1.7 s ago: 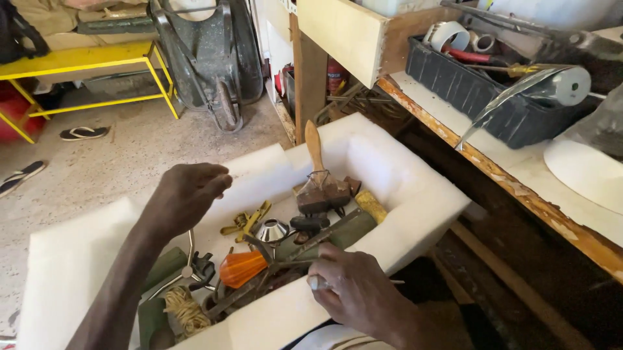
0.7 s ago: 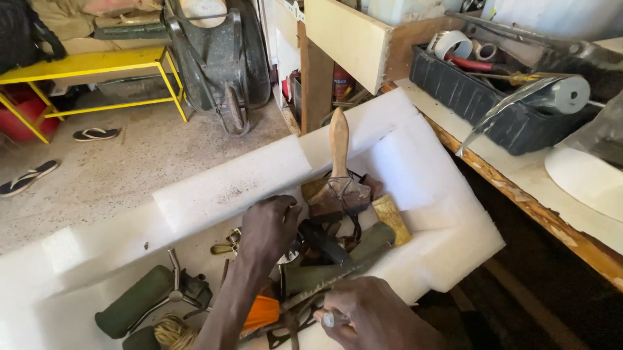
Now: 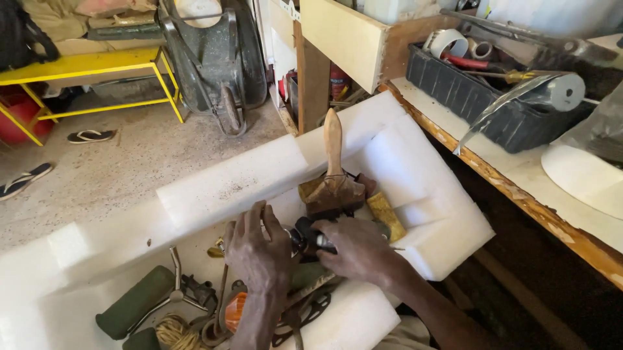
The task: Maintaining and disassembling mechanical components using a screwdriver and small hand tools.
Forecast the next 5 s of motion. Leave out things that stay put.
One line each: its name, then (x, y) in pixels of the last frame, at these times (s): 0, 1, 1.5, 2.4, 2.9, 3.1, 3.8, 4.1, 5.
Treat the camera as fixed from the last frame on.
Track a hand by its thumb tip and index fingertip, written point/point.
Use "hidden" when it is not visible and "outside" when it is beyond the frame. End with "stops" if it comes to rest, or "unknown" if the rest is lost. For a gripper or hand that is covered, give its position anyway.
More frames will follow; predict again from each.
clear-handled screwdriver: (326, 242) (301, 178) (288, 243) (325, 207) (352, 186) (335, 193) (340, 198) (342, 200) (316, 179)
three-armed chrome handle: hidden hidden hidden (290, 242) (290, 242) (290, 242) (307, 278) (320, 211) (274, 220)
chrome cone-shaped cover: (293, 243) hidden hidden (298, 204) (330, 183) (306, 218) (321, 239) (330, 251) (330, 251)
black plastic part with metal pin: (307, 231) (273, 203) (248, 212) (248, 216) (256, 215) (258, 216) (261, 216) (258, 216) hidden
left hand: (266, 207)/(265, 204) (291, 219)/(262, 194) (256, 221)/(240, 210) (265, 223)/(251, 211) (271, 221)/(258, 212) (276, 221)/(260, 211) (281, 225)/(261, 211) (278, 223)/(255, 208) (254, 211)/(272, 199)
right hand: (318, 254)/(313, 225) (271, 186)/(288, 209) (283, 263)/(277, 231) (303, 218)/(323, 213) (334, 200)/(347, 196) (324, 205)/(320, 182) (294, 251)/(296, 247) (319, 207)/(320, 220) (298, 166)/(295, 182)

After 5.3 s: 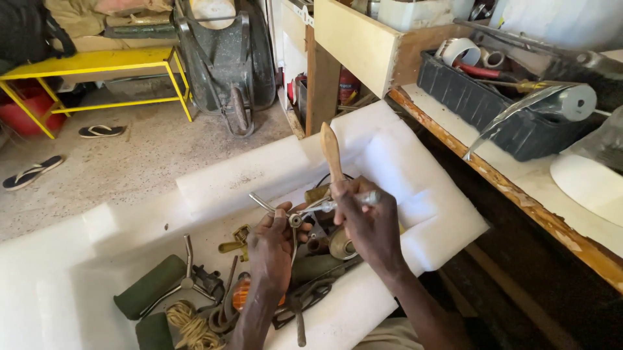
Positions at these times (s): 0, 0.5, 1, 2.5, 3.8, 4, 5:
clear-handled screwdriver: (346, 202) (346, 237) (337, 235) (334, 233) (303, 183) (313, 184) (311, 197)
left hand: (277, 212)/(293, 204) (291, 216)/(301, 208) (292, 223)/(297, 204) (291, 218)/(295, 208) (288, 219)/(290, 202) (288, 219)/(293, 203) (290, 227)/(297, 204)
right hand: (337, 190)/(334, 208) (332, 240)/(344, 230) (336, 246)/(335, 230) (337, 252)/(346, 219) (301, 173)/(298, 157) (316, 165)/(322, 135) (309, 185)/(313, 173)

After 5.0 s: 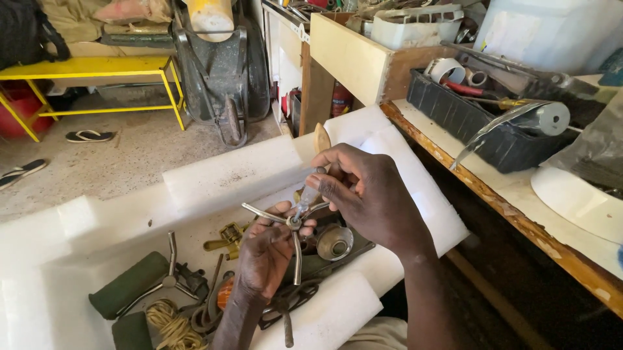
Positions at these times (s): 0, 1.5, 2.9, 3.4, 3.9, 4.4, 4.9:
clear-handled screwdriver: (311, 193) (313, 196) (315, 198) (309, 187) (302, 177) (310, 172) (299, 197)
left hand: (286, 229)/(293, 207) (280, 224)/(295, 213) (286, 216)/(298, 210) (280, 218)/(290, 213) (287, 227)/(296, 207) (280, 219)/(296, 207) (281, 218)/(296, 212)
right hand: (309, 181)/(312, 171) (312, 184)/(316, 173) (313, 185)/(319, 172) (305, 190)/(309, 161) (299, 235)/(298, 195) (297, 234)/(294, 187) (295, 234)/(302, 202)

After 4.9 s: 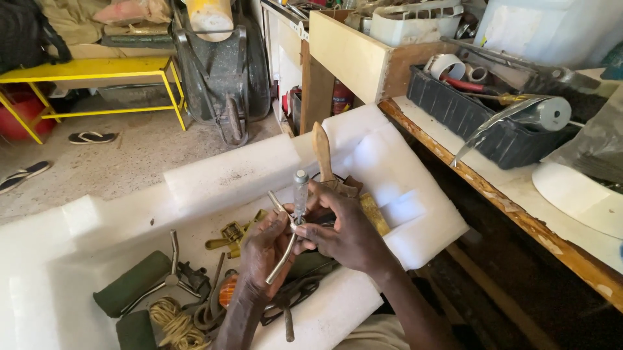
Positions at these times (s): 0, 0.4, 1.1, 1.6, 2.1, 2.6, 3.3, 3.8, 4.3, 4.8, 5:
clear-handled screwdriver: (300, 195) (302, 193) (301, 217) (313, 210) (289, 211) (272, 206) (277, 209) (274, 209) (286, 211) (290, 201) (292, 201)
three-armed chrome handle: (295, 227) (297, 223) (308, 240) (306, 242) (301, 240) (294, 235) stops
chrome cone-shaped cover: (335, 243) (335, 243) (335, 243) (335, 242) (327, 250) (337, 250) (292, 241) stops
left hand: (283, 216)/(297, 210) (282, 215)/(296, 209) (294, 228)/(308, 242) (291, 225)/(307, 229) (284, 222)/(305, 227) (277, 216)/(293, 219) (269, 213)/(299, 210) (273, 219)/(297, 212) (278, 219)/(298, 222) (276, 214)/(298, 212) (276, 214)/(297, 215)
right hand: (296, 232)/(303, 200) (315, 233)/(311, 201) (334, 241)/(327, 240) (341, 235)/(342, 218) (332, 232)/(330, 229) (351, 242)/(348, 225) (308, 244)/(315, 209) (310, 241)/(318, 206) (288, 219)/(272, 177) (275, 192)/(290, 178) (283, 198)/(275, 162)

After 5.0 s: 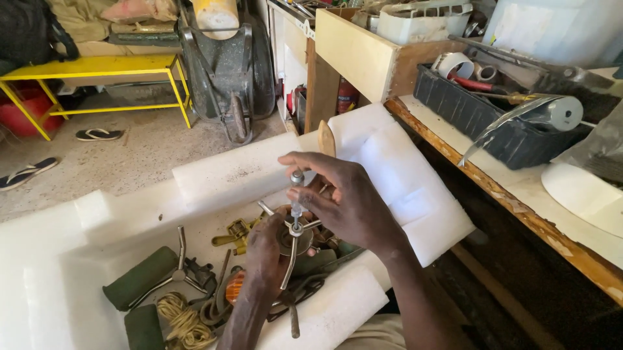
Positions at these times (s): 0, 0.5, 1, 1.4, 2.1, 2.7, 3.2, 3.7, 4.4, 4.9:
white foam packing tray: (238, 245) (238, 245) (238, 245) (238, 245) (238, 245) (238, 245) (244, 246) (269, 226) (254, 236) (254, 236)
clear-handled screwdriver: (297, 198) (302, 207) (303, 215) (301, 226) (306, 240) (312, 242) (321, 239) (330, 227) (307, 242) (311, 252)
three-armed chrome handle: (296, 230) (291, 231) (288, 234) (291, 242) (282, 248) (289, 247) (295, 241) (310, 226) (298, 243) (296, 245)
chrome cone-shaped cover: (296, 239) (291, 240) (286, 243) (289, 251) (276, 256) (279, 258) (285, 250) (296, 231) (288, 245) (282, 247)
left hand: (279, 212)/(300, 213) (274, 214)/(290, 206) (270, 220)/(279, 206) (278, 227)/(285, 214) (271, 238)/(269, 224) (278, 241)/(274, 225) (285, 233)/(282, 218) (304, 214)/(303, 204) (302, 245)/(305, 229) (288, 234)/(281, 219)
right hand: (288, 196)/(280, 159) (302, 204)/(288, 182) (305, 217)/(294, 187) (304, 237)/(301, 192) (314, 252)/(307, 230) (319, 266)/(332, 191) outside/(329, 294) (344, 348)/(336, 296) (331, 303)/(328, 272) (332, 283)/(331, 246)

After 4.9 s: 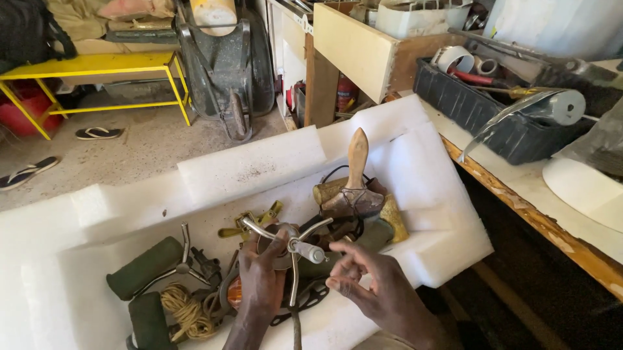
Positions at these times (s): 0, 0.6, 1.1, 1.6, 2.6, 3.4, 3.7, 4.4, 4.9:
clear-handled screwdriver: (309, 252) (330, 252) (329, 260) (321, 257) (322, 252) (320, 250) (319, 253) (319, 249) (313, 255)
three-armed chrome handle: (293, 245) (294, 249) (295, 263) (292, 259) (289, 249) stops
chrome cone-shaped cover: (279, 247) (279, 251) (284, 256) (299, 264) (289, 255) stops
left hand: (285, 234)/(278, 218) (283, 231)/(283, 221) (294, 235)/(290, 219) (296, 232)/(309, 227) (282, 230)/(287, 216) stops
right hand: (330, 283)/(328, 245) (324, 266)/(335, 244) (342, 269)/(337, 247) (335, 265)/(331, 245) (337, 269)/(338, 241) (340, 266)/(332, 241) (334, 269)/(331, 232) (329, 262)/(333, 230) (325, 270)/(317, 246)

